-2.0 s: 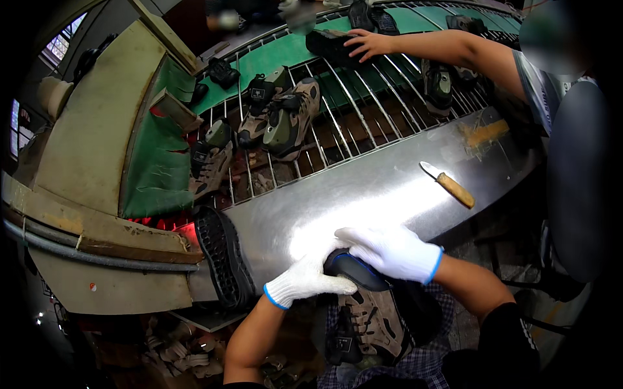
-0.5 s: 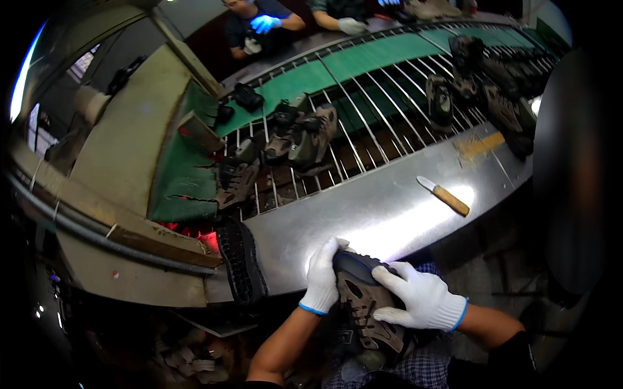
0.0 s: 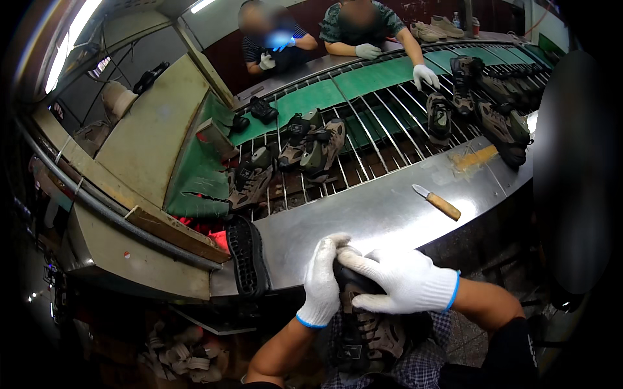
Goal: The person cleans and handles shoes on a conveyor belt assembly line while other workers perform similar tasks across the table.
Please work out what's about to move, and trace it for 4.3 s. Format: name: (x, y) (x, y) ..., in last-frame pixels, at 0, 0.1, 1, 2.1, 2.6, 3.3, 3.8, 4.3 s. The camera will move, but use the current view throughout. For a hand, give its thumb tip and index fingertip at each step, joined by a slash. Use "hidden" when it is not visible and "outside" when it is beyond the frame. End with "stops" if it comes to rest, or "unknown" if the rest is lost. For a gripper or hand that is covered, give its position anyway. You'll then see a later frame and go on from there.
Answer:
brown hiking shoe with black sole: (370, 313) (372, 314) (404, 300) (411, 287) (416, 283) (416, 284) (371, 330) (384, 326)
left hand: (326, 242)/(350, 237) (324, 243)/(345, 228) (408, 312)/(401, 272) (427, 322)/(404, 309) (430, 314)/(399, 304) (427, 317)/(388, 288) (363, 291)/(383, 301) (377, 294)/(390, 305)
right hand: (356, 304)/(348, 250) (356, 297)/(342, 236) (393, 276)/(389, 244) (426, 332)/(437, 285) (431, 323)/(439, 274) (436, 317)/(442, 267) (378, 370)/(375, 320) (389, 368)/(393, 309)

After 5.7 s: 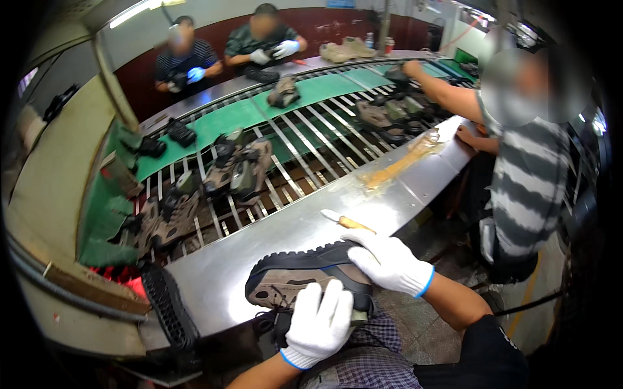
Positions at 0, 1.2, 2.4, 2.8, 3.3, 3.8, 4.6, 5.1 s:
brown hiking shoe with black sole: (307, 280) (261, 270) (271, 259) (226, 245) (225, 267) (256, 261) (252, 269) (253, 269)
knife with wooden handle: (347, 222) (292, 253) (323, 250) (276, 268) (242, 319) (274, 256) (271, 249) (272, 254)
left hand: (350, 308)/(346, 291) (277, 274)/(254, 244) (263, 244)/(250, 225) (209, 244)/(187, 215) (195, 282)/(184, 275) (250, 273)/(223, 246) (257, 278)/(231, 237) (265, 261)/(243, 225)
right hand: (352, 258)/(346, 239) (296, 262)/(304, 258) (302, 262)/(304, 261) (263, 281)/(263, 246) (253, 321)/(234, 291) (281, 267)/(290, 254) (273, 260)/(290, 248) (271, 260)/(283, 251)

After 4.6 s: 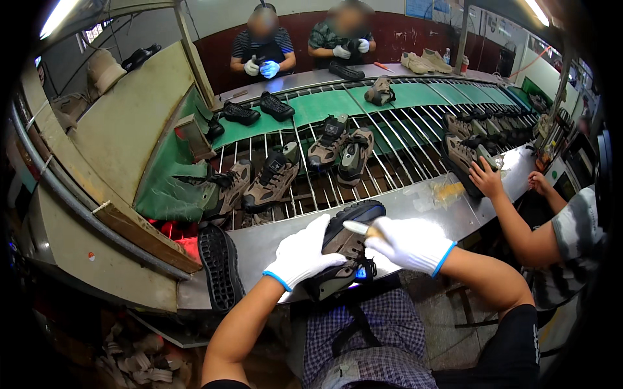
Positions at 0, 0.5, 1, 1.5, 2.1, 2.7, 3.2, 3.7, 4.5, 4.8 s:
brown hiking shoe with black sole: (346, 248) (344, 250) (328, 251) (331, 245) (334, 259) (360, 153) (424, 147) stops
brown hiking shoe upper: (328, 143) (328, 143) (328, 143) (328, 143) (328, 143) (328, 143) (328, 143) (350, 131) (401, 298) (375, 309)
black rubber sole: (220, 267) (220, 267) (220, 267) (220, 267) (220, 267) (220, 267) (220, 267) (220, 267) (220, 267) (208, 261)
knife with wooden handle: (370, 231) (367, 237) (340, 273) (333, 266) (374, 246) (410, 226) stops
left hand: (343, 259)/(325, 215) (353, 245)/(339, 206) (318, 287)/(284, 241) (321, 284)/(293, 237) (326, 269)/(313, 247) (281, 271)/(268, 261) (281, 274)/(271, 264) (281, 281)/(269, 269) (352, 320)/(356, 298) (232, 296)/(213, 284)
right hand: (369, 243)/(384, 236) (363, 244)/(373, 238) (346, 283)/(355, 270) (338, 272)/(346, 274) (420, 218)/(413, 185) (402, 168)/(407, 129) (345, 169)/(345, 148) (329, 145)/(330, 136) (425, 246)/(401, 239) (398, 289)/(369, 293)

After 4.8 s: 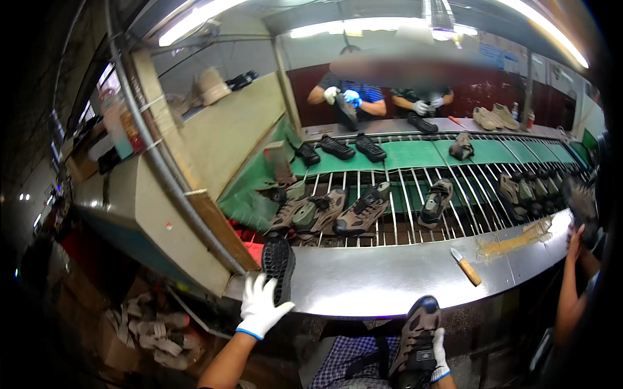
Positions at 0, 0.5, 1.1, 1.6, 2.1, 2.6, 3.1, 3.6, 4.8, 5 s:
brown hiking shoe upper: (417, 342) (417, 347) (415, 362) (411, 358) (413, 356) (411, 355) (397, 359) (394, 359) (416, 361) (415, 363)
black rubber sole: (277, 269) (362, 289) (391, 327) (407, 325) (408, 325) (406, 325) (400, 318) (391, 328) (427, 323) (427, 324)
left hand: (294, 303)/(278, 289) (357, 265)/(341, 236) (412, 305)/(411, 307) (423, 305)/(417, 312) (422, 313)/(418, 318) (421, 313)/(418, 317) (396, 310)/(405, 300) (375, 322)/(380, 319) (415, 319)/(432, 306) (404, 328)/(432, 307)
right hand: (442, 326)/(414, 329) (440, 337)/(402, 340) (435, 349)/(394, 363) (422, 353)/(397, 358) (426, 348)/(398, 352) (426, 349)/(397, 354) (415, 356)/(390, 358) (401, 363)/(379, 364) (444, 360)/(399, 361) (441, 362)/(397, 363)

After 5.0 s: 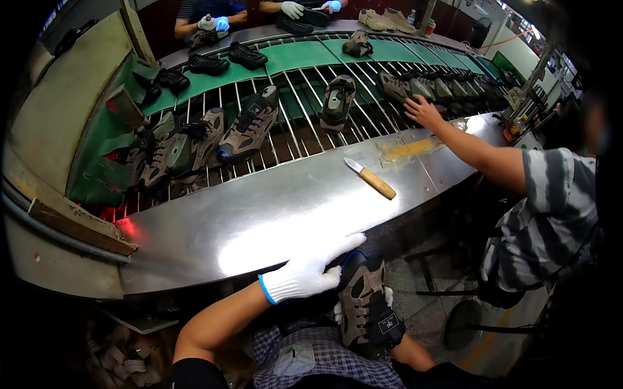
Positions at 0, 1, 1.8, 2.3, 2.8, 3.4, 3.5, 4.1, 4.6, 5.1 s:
brown hiking shoe upper: (366, 303) (325, 288) (265, 316) (262, 317) (263, 319) (263, 323) (259, 330) (264, 299) (282, 344) (297, 328)
black rubber sole: (360, 253) (314, 234) (254, 267) (260, 269) (269, 278) (243, 270) (236, 278) (266, 277) (341, 341) (313, 356)
left hand: (336, 268)/(361, 236) (315, 285)/(288, 219) (248, 284)/(251, 249) (244, 277)/(253, 251) (263, 253)/(257, 254) (211, 239)/(233, 236) (201, 244)/(227, 237) (248, 316)/(237, 272) (299, 360)/(283, 313) (303, 326)/(296, 300)
right hand: (389, 286)/(342, 298) (339, 274)/(319, 277) (257, 258)/(251, 240) (297, 301)/(284, 260) (281, 290)/(272, 254) (244, 308)/(238, 260) (233, 308)/(224, 257) (283, 299)/(285, 243) (340, 327)/(328, 301) (325, 374)/(330, 329)

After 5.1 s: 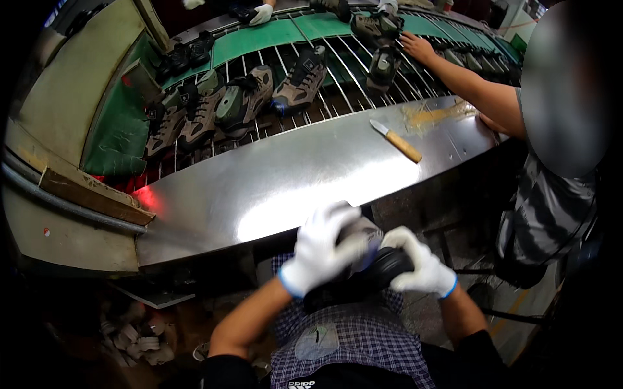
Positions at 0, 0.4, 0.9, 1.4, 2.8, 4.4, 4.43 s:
brown hiking shoe upper: (355, 248) (350, 245) (357, 248) (359, 249) (273, 216) (295, 183) (294, 181)
black rubber sole: (370, 275) (368, 279) (366, 273) (366, 269) (312, 182) (292, 153) (289, 151)
knife with wooden handle: (396, 141) (396, 141) (396, 141) (396, 141) (396, 141) (323, 178) (317, 179)
left hand: (360, 246)/(355, 220) (369, 292)/(344, 274) (370, 287)/(341, 271) (369, 288)/(330, 263) (300, 258)/(240, 216) (283, 204)/(262, 153) (283, 204)/(262, 153)
right hand: (382, 293)/(382, 249) (372, 305)/(375, 253) (372, 299)/(378, 245) (381, 298)/(385, 238) (354, 222)/(352, 160) (325, 189)/(335, 186) (316, 189)/(329, 188)

